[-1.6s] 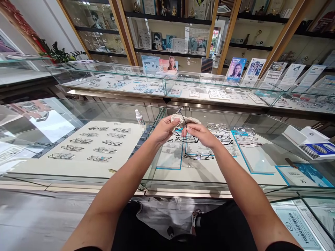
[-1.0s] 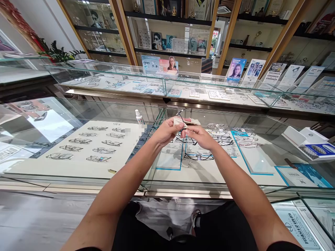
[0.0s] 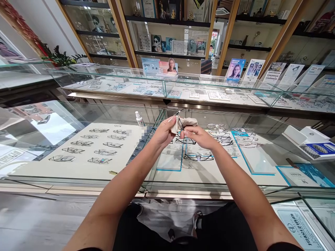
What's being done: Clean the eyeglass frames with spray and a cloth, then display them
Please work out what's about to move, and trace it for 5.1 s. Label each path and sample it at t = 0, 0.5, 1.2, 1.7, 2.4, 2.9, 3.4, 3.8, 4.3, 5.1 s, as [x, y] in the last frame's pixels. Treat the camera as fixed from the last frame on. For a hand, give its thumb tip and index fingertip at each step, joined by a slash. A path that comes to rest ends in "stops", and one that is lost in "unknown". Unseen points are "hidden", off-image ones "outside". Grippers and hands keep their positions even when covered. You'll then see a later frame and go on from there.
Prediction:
black half-rim eyeglasses: [181, 123] [183, 122] [184, 121] [182, 125] [197, 117] [189, 121] [190, 119] stops
beige cleaning cloth: [182, 123] [182, 122] [183, 119] [183, 122] [191, 132] [189, 135] [189, 132] stops
left hand: [178, 118]/[180, 121] [186, 126]/[183, 126] [183, 123]/[183, 117] [183, 121]/[180, 121] [186, 122]/[186, 129] [189, 126]/[189, 133] [196, 136]/[189, 133] [194, 128]/[190, 127] [192, 130]/[191, 129] [191, 128]/[188, 130]
right hand: [183, 131]/[182, 139] [184, 129]/[184, 138] [185, 128]/[184, 138] [183, 131]/[183, 140] [197, 116]/[192, 122] [189, 121]/[182, 125] [191, 120]/[187, 126] [191, 119]/[186, 124] [193, 118]/[187, 122] [190, 119]/[182, 118]

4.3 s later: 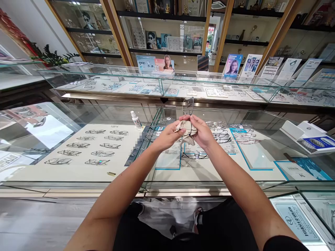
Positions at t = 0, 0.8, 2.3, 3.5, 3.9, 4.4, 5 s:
black half-rim eyeglasses: [189, 116] [189, 117] [195, 113] [199, 99] [201, 96] [192, 74] [195, 69]
beige cleaning cloth: [187, 130] [185, 130] hidden [117, 132] stops
left hand: [189, 129]/[188, 127] [188, 127]/[185, 128] [113, 118]/[104, 116] [201, 108]/[202, 86] [200, 112]/[194, 91] [187, 90]/[174, 67] [185, 80]/[171, 60]
right hand: [189, 116]/[183, 120] [187, 117]/[179, 117] [197, 113]/[194, 119] [210, 100]/[212, 114] [214, 88]/[212, 101] [204, 87]/[211, 69] [205, 80]/[212, 66]

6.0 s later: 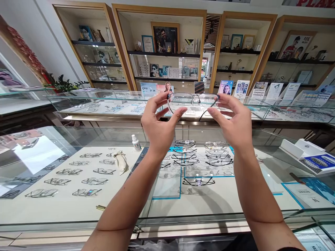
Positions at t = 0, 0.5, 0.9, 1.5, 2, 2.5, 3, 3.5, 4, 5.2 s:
left hand: [186, 109]/[171, 93] [189, 110]/[172, 95] [186, 110]/[171, 95] [187, 110]/[171, 95] [188, 110]/[172, 97] [191, 112]/[172, 97] [189, 111]/[171, 94] [190, 111]/[168, 92] [189, 112]/[160, 90] [191, 121]/[165, 94]
right hand: [210, 110]/[214, 95] [208, 110]/[213, 95] [210, 109]/[213, 96] [210, 109]/[214, 96] [211, 109]/[214, 96] [210, 110]/[214, 95] [209, 111]/[214, 98] [209, 111]/[214, 92] [226, 97]/[217, 95] [234, 98]/[211, 98]

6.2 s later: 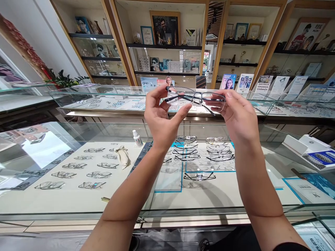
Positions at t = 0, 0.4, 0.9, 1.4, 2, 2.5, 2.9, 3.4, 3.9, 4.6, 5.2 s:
black half-rim eyeglasses: [197, 98] [195, 103] [197, 111] [200, 104] [193, 107] [194, 112] [170, 134] [160, 142] [160, 144] [166, 144] [166, 144]
thin metal-rim eyeglasses: hidden hidden hidden hidden hidden hidden hidden hidden hidden [164, 129] [181, 111]
left hand: [190, 113]/[168, 85] [191, 115]/[175, 82] [195, 117]/[187, 88] [202, 110]/[195, 115] [195, 107]/[190, 113] [192, 112]/[191, 117] [170, 127]/[169, 128] [163, 141]/[161, 138] [163, 143]/[163, 140] [163, 138]/[164, 136] [180, 114]/[179, 116]
right hand: [224, 91]/[208, 93] [213, 99]/[205, 102] [198, 114]/[200, 119] [197, 109]/[198, 111] [195, 112]/[193, 113] [190, 113]/[194, 114] [199, 110]/[206, 114] [197, 111]/[204, 118] [193, 114]/[202, 121] [191, 113]/[202, 128] [190, 115]/[201, 126]

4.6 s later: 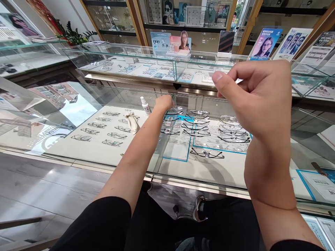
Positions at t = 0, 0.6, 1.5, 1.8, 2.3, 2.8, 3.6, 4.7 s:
thin metal-rim eyeglasses: [173, 100] [194, 77] [205, 111] [205, 111] [205, 110] [203, 111] [205, 110] [202, 111]
left hand: [172, 109]/[173, 108] [193, 82]/[192, 85] [205, 117]/[202, 116] [205, 116]/[202, 116] [203, 114]/[201, 114] [203, 114]/[201, 115] [206, 117]/[204, 118] [204, 117]/[201, 118]
right hand: [212, 73]/[225, 101] [209, 80]/[220, 98] [205, 114]/[205, 119] [205, 115]/[205, 119] [211, 113]/[209, 118] [211, 113]/[224, 102] [213, 118]/[217, 100] [199, 122]/[199, 115]

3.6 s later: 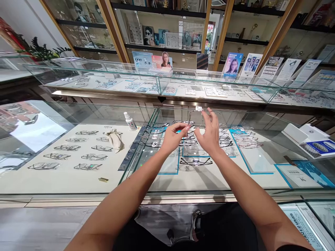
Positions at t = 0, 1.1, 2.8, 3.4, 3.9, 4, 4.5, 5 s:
thin metal-rim eyeglasses: [190, 121] [187, 122] [202, 115] [186, 123] [189, 122] [195, 118] [196, 117] [198, 117]
small white spray bottle: [130, 121] [130, 121] hidden [173, 128] [176, 129] [181, 133] [143, 112] [123, 123]
right hand: [198, 127]/[199, 111] [185, 132]/[185, 126] [198, 121]/[196, 121] [188, 128]/[187, 131] [190, 125]/[189, 129] [193, 121]/[191, 124] [197, 119]/[194, 123] [198, 119]/[196, 123]

